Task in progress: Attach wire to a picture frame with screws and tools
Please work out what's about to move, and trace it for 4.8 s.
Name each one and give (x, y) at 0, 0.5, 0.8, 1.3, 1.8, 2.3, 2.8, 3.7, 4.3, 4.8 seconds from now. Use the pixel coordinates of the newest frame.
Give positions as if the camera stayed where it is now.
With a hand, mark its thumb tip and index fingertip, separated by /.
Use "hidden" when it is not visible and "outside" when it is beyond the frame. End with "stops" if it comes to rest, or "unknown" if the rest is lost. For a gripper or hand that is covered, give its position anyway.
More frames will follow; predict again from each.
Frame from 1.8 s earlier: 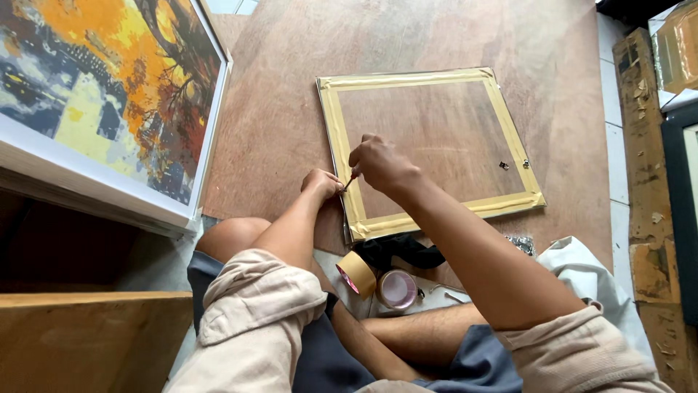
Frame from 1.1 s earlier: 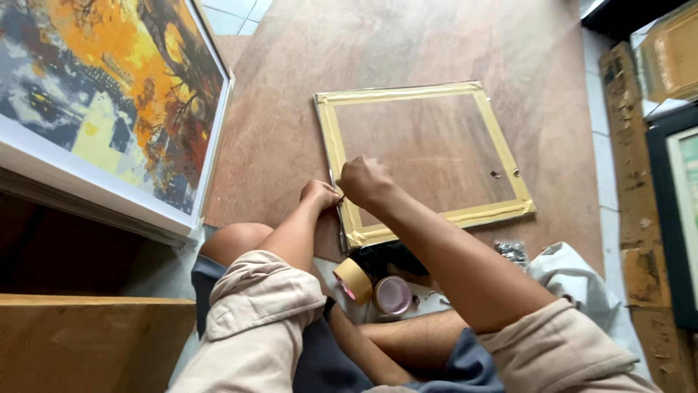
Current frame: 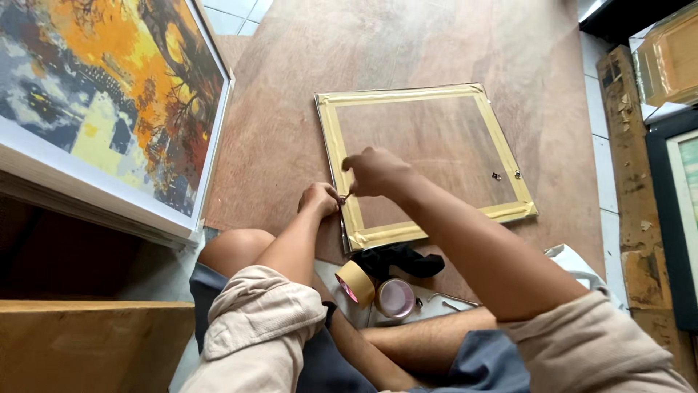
left hand: (339, 211)/(340, 199) (337, 208)/(334, 194) (336, 208)/(335, 196) (340, 209)/(334, 196) (335, 210)/(333, 197) (336, 206)/(339, 194) (341, 208)/(344, 197) (340, 205)/(338, 194) (339, 199)/(335, 195) (341, 197)/(344, 194)
right hand: (350, 191)/(345, 174) (360, 200)/(358, 201) (345, 189)/(365, 185) (341, 191)/(357, 187) (354, 193)/(357, 182) (347, 187)/(347, 178) (350, 188)/(370, 193) (360, 208)/(350, 205) (352, 191)/(351, 189) (367, 184)/(357, 184)

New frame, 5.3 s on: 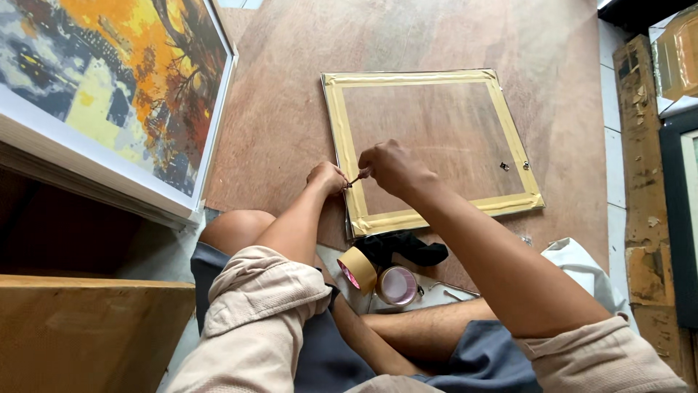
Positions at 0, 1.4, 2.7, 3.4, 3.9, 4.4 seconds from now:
left hand: (345, 186)/(348, 179) (343, 189)/(341, 177) (346, 189)/(343, 179) (346, 188)/(341, 177) (347, 197)/(344, 184) (347, 201)/(343, 187)
right hand: (374, 173)/(367, 173) (361, 181)/(358, 181) (367, 175)/(355, 177) (361, 173)/(369, 174) (361, 163)/(383, 170) (356, 171)/(354, 174)

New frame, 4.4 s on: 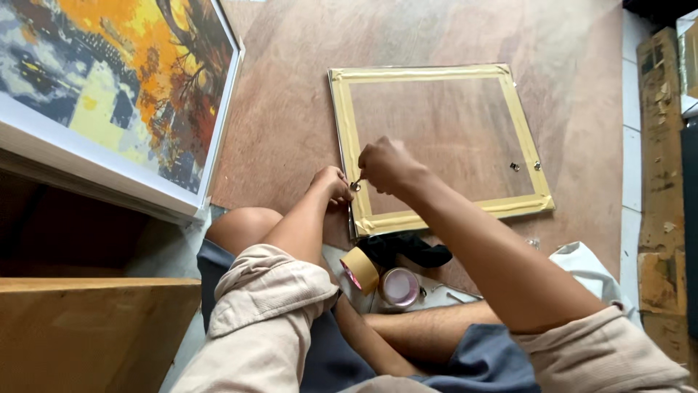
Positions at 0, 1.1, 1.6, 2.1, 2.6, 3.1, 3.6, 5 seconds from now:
red and clear screwdriver: (361, 178) (374, 183) (375, 185) (375, 178) (377, 178) (373, 184) stops
right hand: (362, 173)/(360, 176) (378, 173)/(381, 183) (381, 177)/(382, 185) (369, 187)/(381, 159) (393, 191)/(379, 162) (390, 192)/(375, 188) (385, 175)/(382, 184) (391, 185)/(373, 185)

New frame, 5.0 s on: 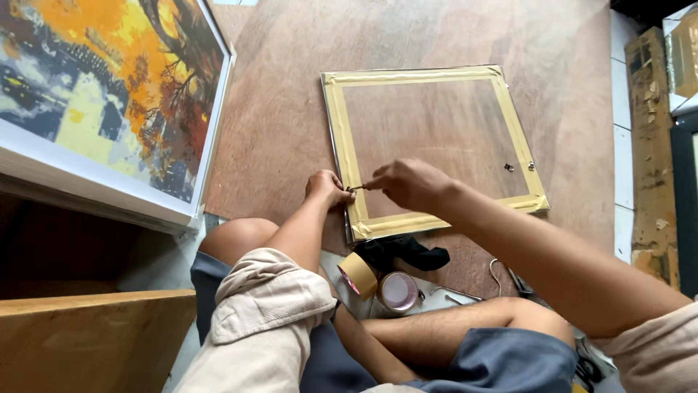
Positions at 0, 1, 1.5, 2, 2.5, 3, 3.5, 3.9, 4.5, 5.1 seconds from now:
right hand: (386, 189)/(368, 190) (380, 197)/(364, 198) (380, 195)/(366, 193) (378, 191)/(371, 187) (381, 177)/(380, 185) (371, 182)/(371, 180) (372, 193)/(384, 164) (366, 183)/(372, 173) (373, 207)/(369, 153) (388, 200)/(375, 200)

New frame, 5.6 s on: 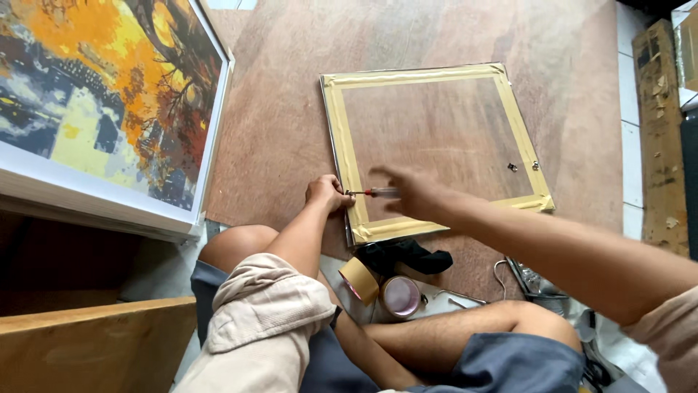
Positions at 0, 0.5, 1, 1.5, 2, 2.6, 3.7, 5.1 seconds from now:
red and clear screwdriver: (374, 192) (371, 193) (373, 194) (372, 191) (370, 192) (367, 186) (358, 183) (500, 200)
left hand: (353, 204)/(342, 194) (353, 205)/(341, 196) (353, 205)/(343, 197) (353, 206)/(343, 198) (354, 206)/(343, 196) (353, 196)/(344, 193) (352, 195)/(342, 193) (329, 136)/(302, 140)
right hand: (385, 210)/(368, 170) (372, 198)/(387, 173) (378, 193)/(378, 184) (374, 186)/(379, 176) (371, 182)/(376, 178) (369, 192)/(364, 176) (357, 173)/(359, 171) (505, 203)/(502, 196)

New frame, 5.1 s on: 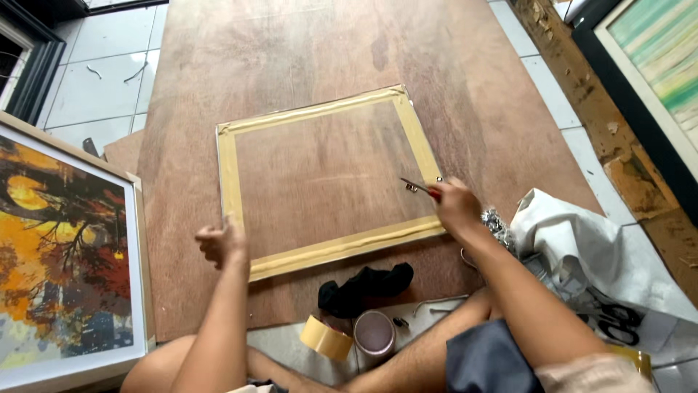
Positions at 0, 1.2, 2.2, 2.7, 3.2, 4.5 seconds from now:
red and clear screwdriver: (432, 192) (444, 272) (462, 292) stops
picture frame with taped backing: (330, 181) (337, 205) stops
thin white hanging wire: (464, 257) (464, 257) (475, 270) (475, 257) (445, 262) (312, 171)
left hand: (238, 214)/(216, 230) (358, 306)/(360, 288) (475, 316)/(471, 284) (454, 332)/(443, 313) (437, 315)/(434, 294) (29, 231)/(38, 234)
right hand: (432, 195)/(428, 189) (425, 289)/(424, 293) (483, 306)/(477, 296) (500, 255)/(499, 253) (469, 250)/(474, 253) (594, 142)/(602, 156)

